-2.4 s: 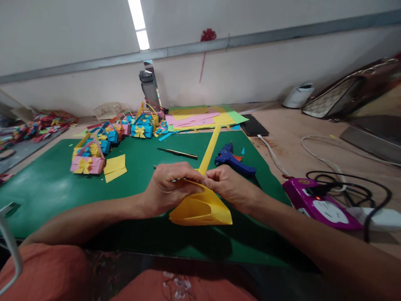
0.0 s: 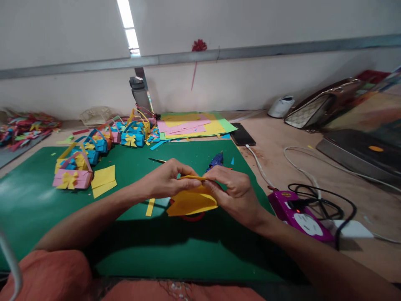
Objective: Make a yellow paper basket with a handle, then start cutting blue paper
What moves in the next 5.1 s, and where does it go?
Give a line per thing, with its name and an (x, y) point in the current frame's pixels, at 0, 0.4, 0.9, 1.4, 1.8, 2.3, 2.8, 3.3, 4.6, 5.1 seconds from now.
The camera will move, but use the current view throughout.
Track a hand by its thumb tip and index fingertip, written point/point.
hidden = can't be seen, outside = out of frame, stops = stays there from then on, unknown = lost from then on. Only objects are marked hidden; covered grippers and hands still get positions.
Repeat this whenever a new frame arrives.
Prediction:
yellow paper basket with handle: (192, 199) (192, 196) (197, 195) (198, 196) (196, 191) (202, 176) (203, 176) (204, 179) (212, 203) (213, 197)
left hand: (199, 182)/(200, 189) (198, 181)/(200, 188) (199, 179)/(202, 187) (197, 183)/(198, 189) (197, 176)/(197, 184) (198, 176)/(201, 180) (195, 180)/(195, 184) (195, 182)/(199, 182) (202, 194)/(205, 196) (202, 187)/(203, 192)
right hand: (204, 180)/(201, 185) (205, 181)/(202, 187) (205, 179)/(205, 185) (204, 180)/(205, 190) (205, 173)/(202, 178) (219, 182)/(210, 179) (219, 191)/(209, 183) (217, 196)/(206, 187) (218, 180)/(207, 177) (219, 181)/(214, 179)

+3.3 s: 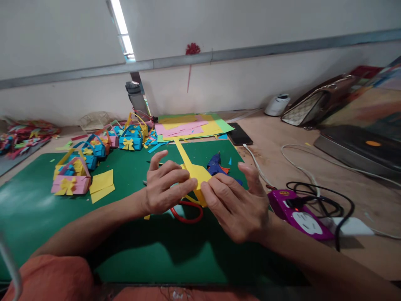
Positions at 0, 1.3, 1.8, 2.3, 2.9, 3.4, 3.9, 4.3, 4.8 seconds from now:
yellow paper basket with handle: (198, 180) (207, 204) (207, 198) (206, 199) (206, 195) (202, 198) stops
left hand: (189, 183)/(194, 183) (196, 195)/(199, 198) (196, 188)/(197, 193) (203, 189)/(200, 190) (197, 184)/(200, 186) (199, 183)/(200, 186) (200, 184)/(199, 191) (197, 186)/(198, 191) (196, 186)/(199, 190)
right hand: (211, 196)/(201, 188) (212, 181)/(202, 178) (212, 181)/(208, 180) (204, 185)/(204, 191) (210, 181)/(206, 188) (205, 182)/(204, 190) (206, 185)/(204, 193) (208, 190)/(202, 195) (206, 184)/(203, 191)

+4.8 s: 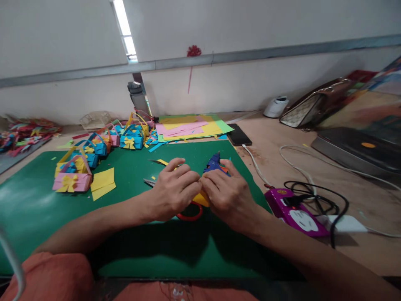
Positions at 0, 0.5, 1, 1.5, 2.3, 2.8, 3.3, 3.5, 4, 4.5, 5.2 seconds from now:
yellow paper basket with handle: (200, 196) (197, 163) (194, 158) (190, 162) (169, 158) (177, 170) (178, 177) (177, 180) (178, 181) (181, 180) (182, 181)
blue hot glue gun: (215, 163) hidden hidden hidden (217, 172) (221, 159) (208, 176) (205, 179) (206, 179) stops
left hand: (197, 183)/(199, 187) (184, 163)/(188, 146) (166, 132)/(178, 136) (178, 146)/(186, 145) (163, 143)/(165, 141) (173, 156)/(176, 155) (175, 161)/(177, 163) (176, 162)/(177, 165) (177, 162)/(178, 168) (178, 162)/(185, 164) (179, 163)/(186, 164)
right hand: (206, 181)/(203, 188) (212, 163)/(208, 173) (211, 156)/(204, 155) (204, 161)/(199, 162) (218, 162)/(216, 155) (225, 163)/(222, 153) (204, 187)/(200, 167) (202, 189)/(197, 170) (203, 190)/(199, 171) stops

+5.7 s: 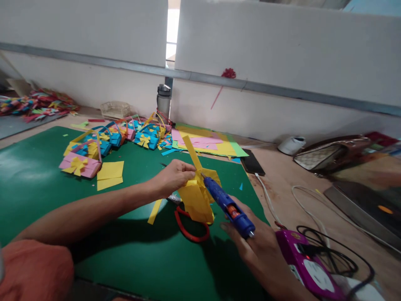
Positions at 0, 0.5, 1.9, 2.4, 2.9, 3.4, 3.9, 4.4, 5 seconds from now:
yellow paper basket with handle: (197, 197) (198, 199) (198, 256) (195, 246) (195, 247) stops
blue hot glue gun: (229, 207) (230, 206) hidden (219, 188) stops
left hand: (198, 177)/(205, 181) (198, 179)/(206, 184) (204, 228)/(194, 229) (200, 220)/(194, 223) (199, 220)/(197, 225) (197, 217)/(195, 218) (199, 219)/(196, 220) stops
right hand: (227, 219)/(223, 195) (227, 218)/(224, 195) (212, 192)/(204, 195) (215, 205)/(203, 201) (211, 211)/(209, 193) (206, 209)/(209, 191) (205, 210)/(207, 192) stops

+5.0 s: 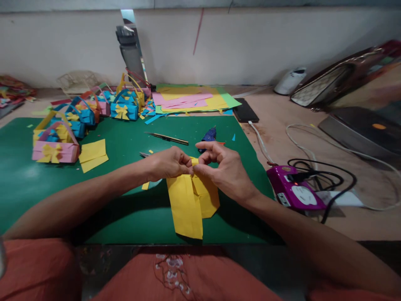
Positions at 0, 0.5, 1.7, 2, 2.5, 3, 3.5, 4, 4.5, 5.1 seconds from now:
yellow paper basket with handle: (193, 198) (193, 195) (201, 192) (201, 192) (202, 183) (189, 156) (194, 155) (196, 162) stops
left hand: (193, 174)/(189, 176) (194, 170)/(190, 172) (201, 166)/(194, 168) (202, 166)/(194, 168) (200, 159)/(197, 163) (181, 128)/(178, 136) (188, 136)/(194, 128) (190, 137)/(195, 136) (189, 138)/(190, 139) (186, 141)/(189, 146)
right hand: (197, 165)/(195, 148) (203, 150)/(202, 145) (202, 162)/(203, 169) (202, 161)/(202, 167) (203, 158)/(202, 161) (189, 129)/(186, 140) (195, 134)/(190, 142) (198, 137)/(192, 147) (198, 134)/(196, 145) (200, 137)/(196, 147)

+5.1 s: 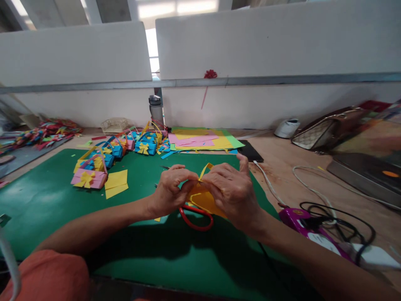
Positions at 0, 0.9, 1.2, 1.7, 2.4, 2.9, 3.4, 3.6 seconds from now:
yellow paper basket with handle: (203, 198) (203, 198) (202, 198) (201, 197) (201, 187) (199, 188) (206, 195) (205, 196)
left hand: (195, 179)/(198, 183) (199, 184)/(193, 191) (197, 185)/(193, 192) (196, 180)/(193, 184) (182, 171)/(183, 176) (180, 175)/(180, 176) (185, 184)/(186, 185) (185, 185)/(186, 187)
right hand: (206, 177)/(203, 184) (205, 178)/(204, 188) (205, 179)/(204, 190) (205, 177)/(204, 187) (227, 177)/(223, 169) (225, 190)/(225, 187) (233, 192)/(227, 195) (233, 192)/(226, 195)

